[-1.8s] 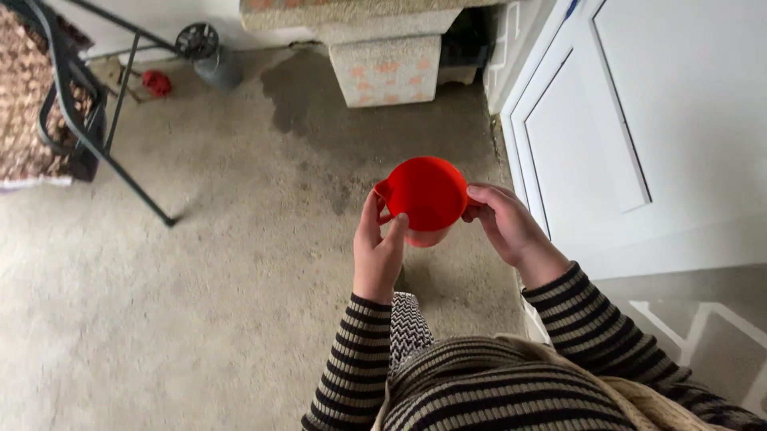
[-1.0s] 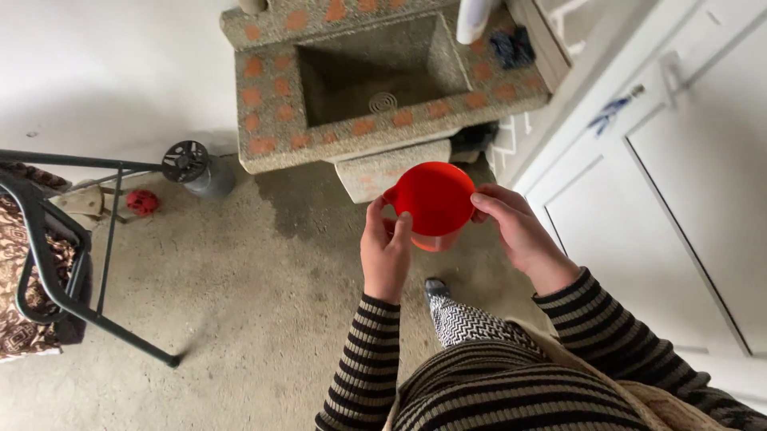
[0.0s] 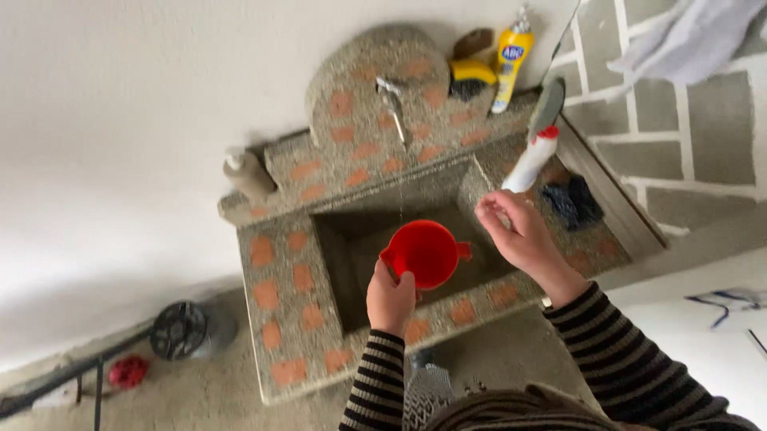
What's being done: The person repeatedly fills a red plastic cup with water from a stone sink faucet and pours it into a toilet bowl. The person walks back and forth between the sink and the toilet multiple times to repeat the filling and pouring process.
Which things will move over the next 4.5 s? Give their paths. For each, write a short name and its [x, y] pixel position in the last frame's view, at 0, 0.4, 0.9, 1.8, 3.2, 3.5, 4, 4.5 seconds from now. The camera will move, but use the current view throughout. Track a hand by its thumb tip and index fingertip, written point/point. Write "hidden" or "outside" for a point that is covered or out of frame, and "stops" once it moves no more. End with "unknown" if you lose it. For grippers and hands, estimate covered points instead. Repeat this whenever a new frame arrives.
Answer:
red plastic cup with spout: [422, 255] [400, 197] [404, 178] [404, 173] [415, 174] stops
left hand: [407, 274]/[398, 250] [389, 210]/[386, 201] [393, 187]/[390, 180] [393, 184]/[391, 178] [401, 193]/[390, 182] [402, 192]/[396, 181] [404, 194]/[397, 182] [381, 148]/[376, 138]
right hand: [479, 214]/[477, 211] [395, 81]/[395, 67] [384, 81]/[386, 96] [383, 78]/[380, 96] [437, 174]/[431, 160] [435, 178]/[432, 158] stops

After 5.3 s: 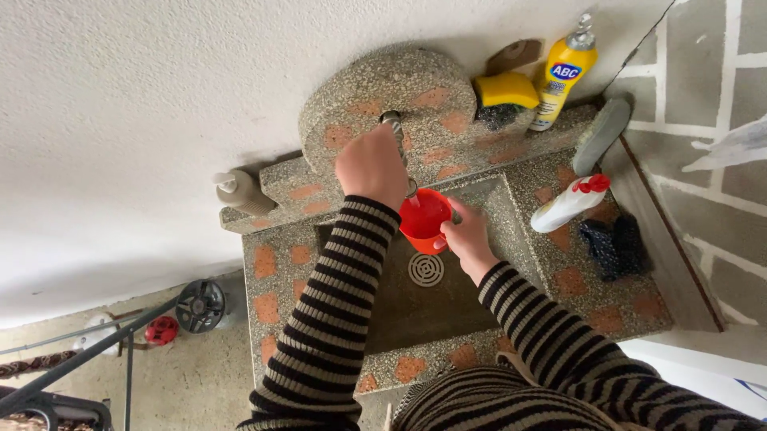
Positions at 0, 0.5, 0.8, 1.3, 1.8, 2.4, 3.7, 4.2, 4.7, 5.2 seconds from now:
red plastic cup with spout: [425, 219] [431, 219] [434, 219] [433, 231] [343, 315] outside outside outside outside outside
left hand: [384, 145]/[382, 148] [395, 130]/[387, 143] [394, 135]/[390, 143] [402, 158]/[375, 147] [299, 326]/[299, 313] outside outside outside outside outside
right hand: [446, 229]/[451, 200] [450, 230]/[453, 200] [455, 230]/[458, 199] [451, 233]/[441, 201] [364, 301]/[342, 281] outside outside outside outside outside

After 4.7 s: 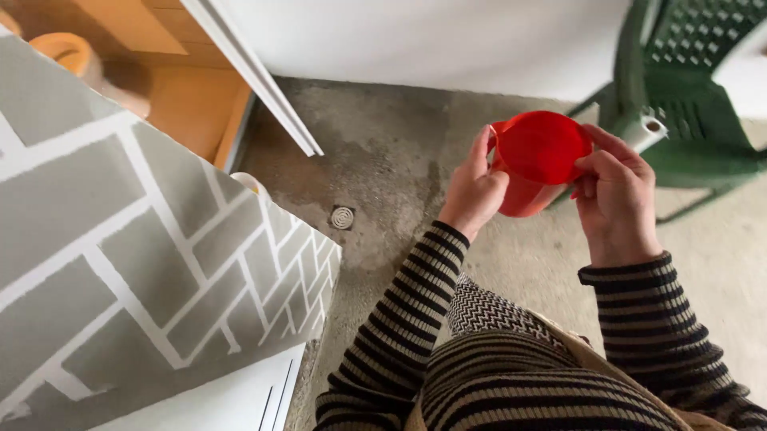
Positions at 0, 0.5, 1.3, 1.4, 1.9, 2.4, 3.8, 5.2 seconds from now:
red plastic cup with spout: [538, 157] [447, 97] [377, 71] [375, 71] [352, 82] [327, 81] [179, 52] [72, 38]
white door with lever handle: [246, 66] [246, 66] [138, 115] [142, 122] [130, 153] [160, 106] [139, 33] [139, 33]
left hand: [498, 177]/[485, 128] [398, 124]/[391, 91] [216, 159]/[173, 165] [223, 157]/[182, 161] [209, 171]/[184, 180] [224, 114]/[191, 101] [132, 43]/[113, 44] [129, 107]/[127, 115]
right hand: [584, 158]/[584, 129] [481, 90]/[475, 64] [406, 50]/[394, 33] [399, 50]/[387, 33] [372, 60]/[360, 47] [345, 59]/[333, 49] [205, 43]/[192, 36] [46, 19]/[51, 20]

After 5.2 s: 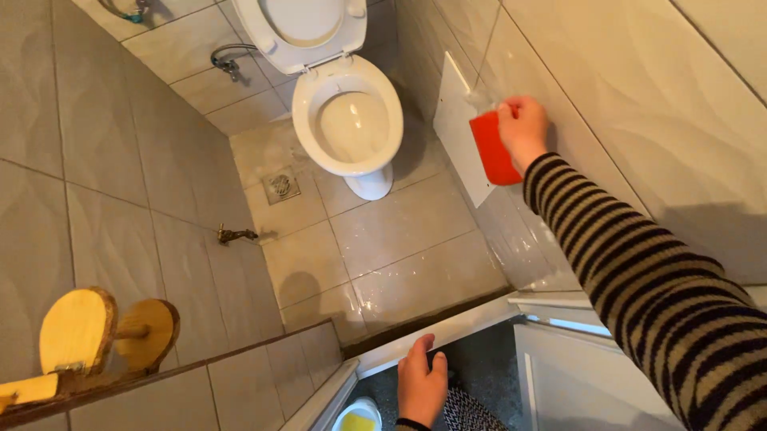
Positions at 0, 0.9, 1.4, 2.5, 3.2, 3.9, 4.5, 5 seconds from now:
red plastic cup with spout: [496, 147] [489, 237] [445, 197] [454, 332] outside outside hidden hidden
left hand: [440, 356]/[430, 335] [434, 337]/[426, 326] [426, 328]/[414, 315] [424, 364]/[420, 338] outside outside unknown
right hand: [502, 105]/[505, 103] [469, 206]/[471, 203] [417, 176]/[420, 170] [483, 312]/[466, 294] outside outside unknown

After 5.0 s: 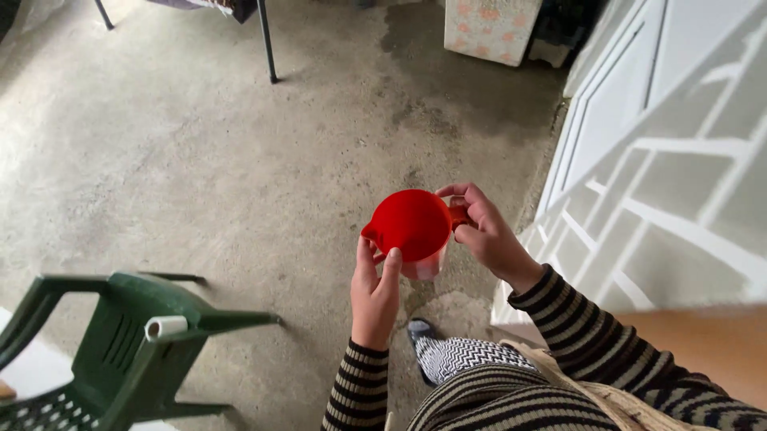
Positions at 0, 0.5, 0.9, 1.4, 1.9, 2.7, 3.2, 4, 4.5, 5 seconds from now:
red plastic cup with spout: [411, 230] [355, 145] [354, 95] [399, 38] outside outside outside outside outside outside
left hand: [394, 252]/[374, 226] [339, 166]/[318, 147] [337, 112]/[330, 94] [377, 46]/[375, 28] outside outside outside outside outside outside
right hand: [461, 230]/[440, 196] [388, 149]/[377, 123] [385, 103]/[388, 95] [424, 53]/[426, 53] [471, 6]/[472, 4] outside outside outside outside outside

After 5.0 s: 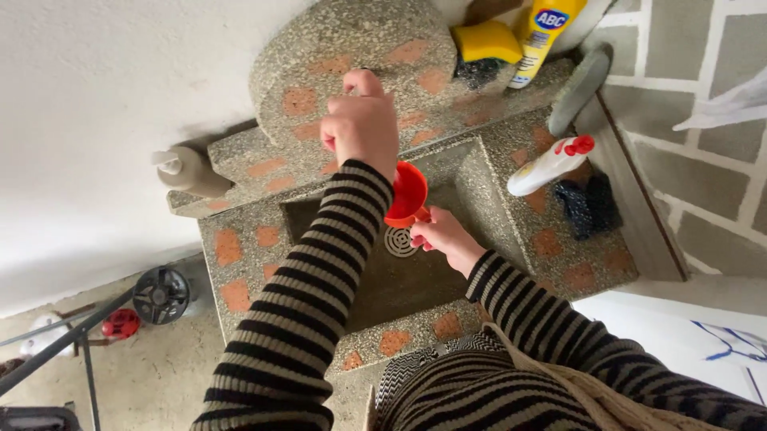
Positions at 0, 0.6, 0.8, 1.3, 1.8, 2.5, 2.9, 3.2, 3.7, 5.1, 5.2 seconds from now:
red plastic cup with spout: [405, 194] [408, 196] [409, 196] [409, 198] [410, 201] [408, 198] [405, 195] [407, 194] [401, 193] [373, 236] [357, 255]
metal faucet handle: [367, 96] [364, 100] [363, 101] [359, 101] [358, 99] [356, 96] [354, 94] [356, 94] [359, 92] [364, 77] [364, 77]
left hand: [383, 91]/[340, 87] [375, 103]/[323, 85] [334, 106]/[318, 103] [333, 96]/[315, 94] [344, 92]/[318, 96] [325, 100]/[335, 113] [362, 90]/[340, 103] [388, 99]/[357, 97] [381, 90]/[383, 95] [337, 241]/[328, 231] [322, 268]/[324, 254]
right hand: [412, 230]/[411, 223] [413, 229]/[411, 223] [413, 230]/[413, 224] [413, 229]/[414, 226] [415, 231]/[414, 224] [416, 229]/[416, 224] [415, 226]/[415, 222] [417, 221]/[414, 214] [419, 219]/[420, 217] [412, 248]/[401, 245] [400, 261]/[387, 259]

